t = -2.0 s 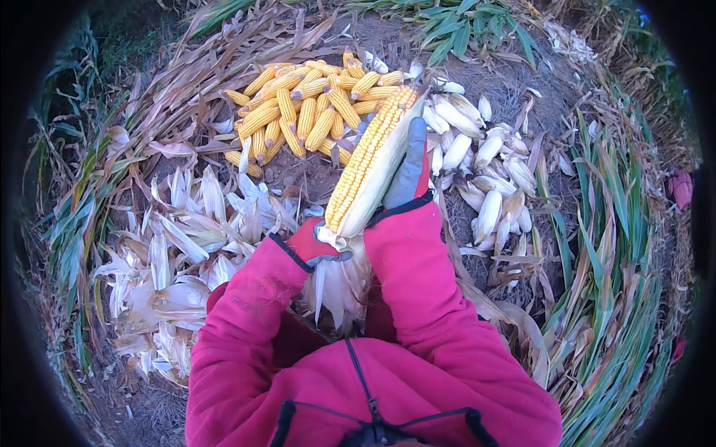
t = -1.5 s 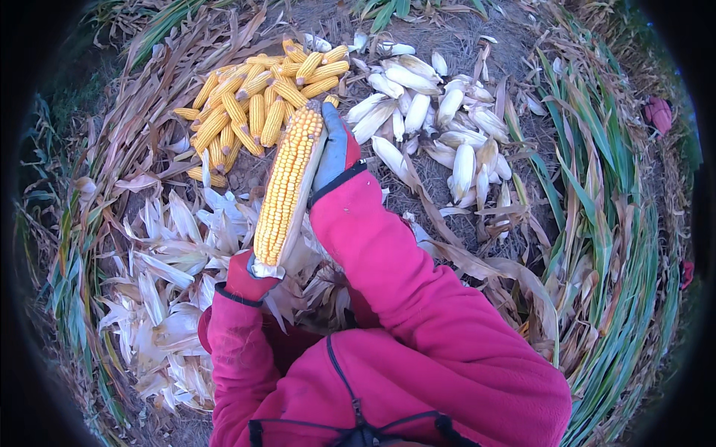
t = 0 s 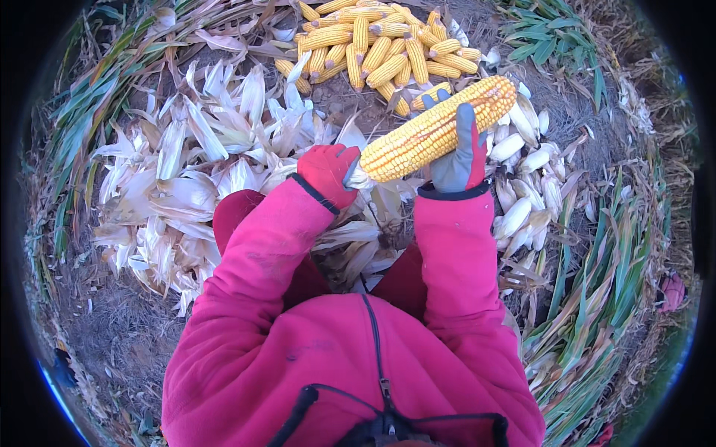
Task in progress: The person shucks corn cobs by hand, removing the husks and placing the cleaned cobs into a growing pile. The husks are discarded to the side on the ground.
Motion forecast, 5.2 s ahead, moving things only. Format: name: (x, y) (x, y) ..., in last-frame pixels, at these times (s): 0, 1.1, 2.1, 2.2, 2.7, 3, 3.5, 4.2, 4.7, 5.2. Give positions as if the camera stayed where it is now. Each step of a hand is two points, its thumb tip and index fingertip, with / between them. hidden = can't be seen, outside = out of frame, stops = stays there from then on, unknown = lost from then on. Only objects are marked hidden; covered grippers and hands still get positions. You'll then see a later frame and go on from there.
long yellow corn cob: (439, 130) (392, 162) (441, 162) (443, 165) (412, 158) (423, 1) (414, 3) stops
corn ear with pinkish tip: (467, 170) (467, 170) (467, 170) (467, 170) (467, 170) (467, 170) (467, 170) (466, 163) (450, 161) (423, 153)
pale corn husk: (358, 181) (372, 265) (385, 278) (379, 277) (341, 252) stops
left hand: (361, 182)/(362, 153) (400, 245)/(410, 226) (377, 279)/(391, 252) (370, 282)/(385, 254) (354, 235)/(368, 200) (365, 236)/(376, 199) (362, 241)/(378, 203) (373, 225)/(391, 192) (368, 204)/(379, 167) (382, 187)/(382, 128)
right hand: (488, 115)/(473, 92) (423, 145)/(433, 118) (469, 142)/(454, 137) (472, 146)/(460, 140) (437, 148)/(416, 144) (506, 58)/(481, 63) (548, 148)/(536, 142) (458, 182)/(477, 173) (446, 190)/(457, 179) (469, 110)/(476, 79)

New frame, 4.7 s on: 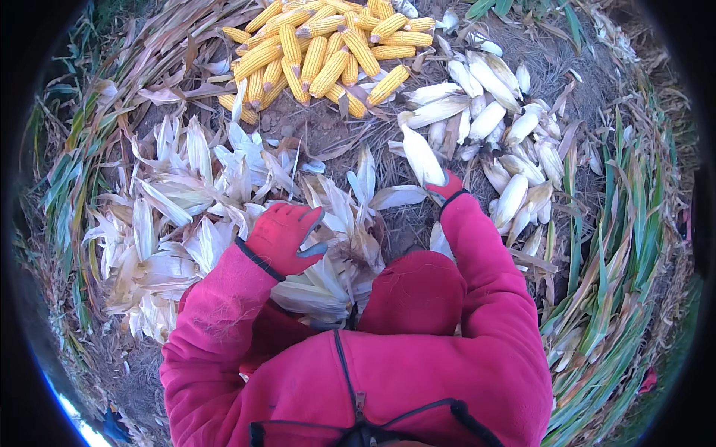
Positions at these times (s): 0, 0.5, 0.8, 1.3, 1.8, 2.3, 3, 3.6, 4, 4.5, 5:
corn ear with pinkish tip: (422, 156) (337, 208) (267, 164) (270, 165) (288, 135) (215, 129) (210, 152) (216, 156) (218, 170) (212, 195) (234, 194)
pale pink-streaked corn husk: hidden hidden hidden hidden hidden (296, 160) (252, 232) (279, 291) (277, 292) (301, 306) (331, 246)
left hand: (319, 254)/(319, 211) (319, 243)/(297, 178) (291, 232)/(261, 169) (279, 215)/(251, 153) (282, 176)/(241, 128) (294, 206)/(316, 163) (203, 126)/(212, 122) (217, 140)/(217, 109) (179, 130)/(199, 120) (184, 148)/(193, 131) (178, 172)/(197, 158)
right hand: (425, 188)/(436, 171) (376, 139)/(377, 83) (407, 19)/(403, 19) (341, 89)/(345, 106) (373, 80)/(360, 71) (356, 94)/(350, 89) (237, 253)/(264, 276) (252, 227)/(270, 173) (262, 232)/(280, 173) (278, 279)/(255, 232) (323, 196)/(313, 142)

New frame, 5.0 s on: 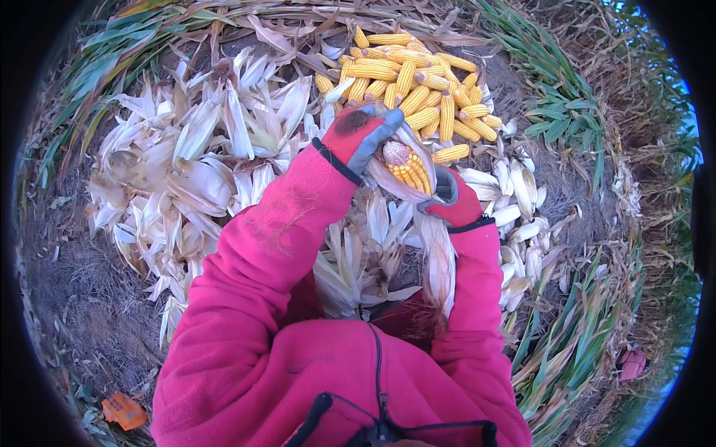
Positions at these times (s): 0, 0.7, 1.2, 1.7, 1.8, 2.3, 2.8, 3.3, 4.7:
corn ear with pinkish tip: (407, 168) (416, 142) (501, 168) (479, 179) (466, 178) (443, 198) (476, 202) (526, 235) hidden
pale pink-streaked corn husk: (435, 240) (383, 159) (422, 146) (423, 223) (422, 255) (404, 279) (423, 276) (360, 301) (419, 249)
left hand: (394, 123)/(395, 124) (362, 95)/(376, 112) (318, 76)/(337, 84) (439, 183)/(427, 121) (448, 218)/(449, 152) (414, 249)/(423, 219) (432, 242)/(435, 223) (376, 291)/(401, 264) (388, 224)/(411, 193)
right hand: (423, 207)/(434, 168) (435, 161)/(433, 130) (551, 181)/(534, 164) (489, 164)/(503, 164) (474, 167)/(486, 155) (463, 200)/(469, 162) (521, 183)/(499, 170) (555, 242)/(547, 227) (444, 263)/(434, 261)

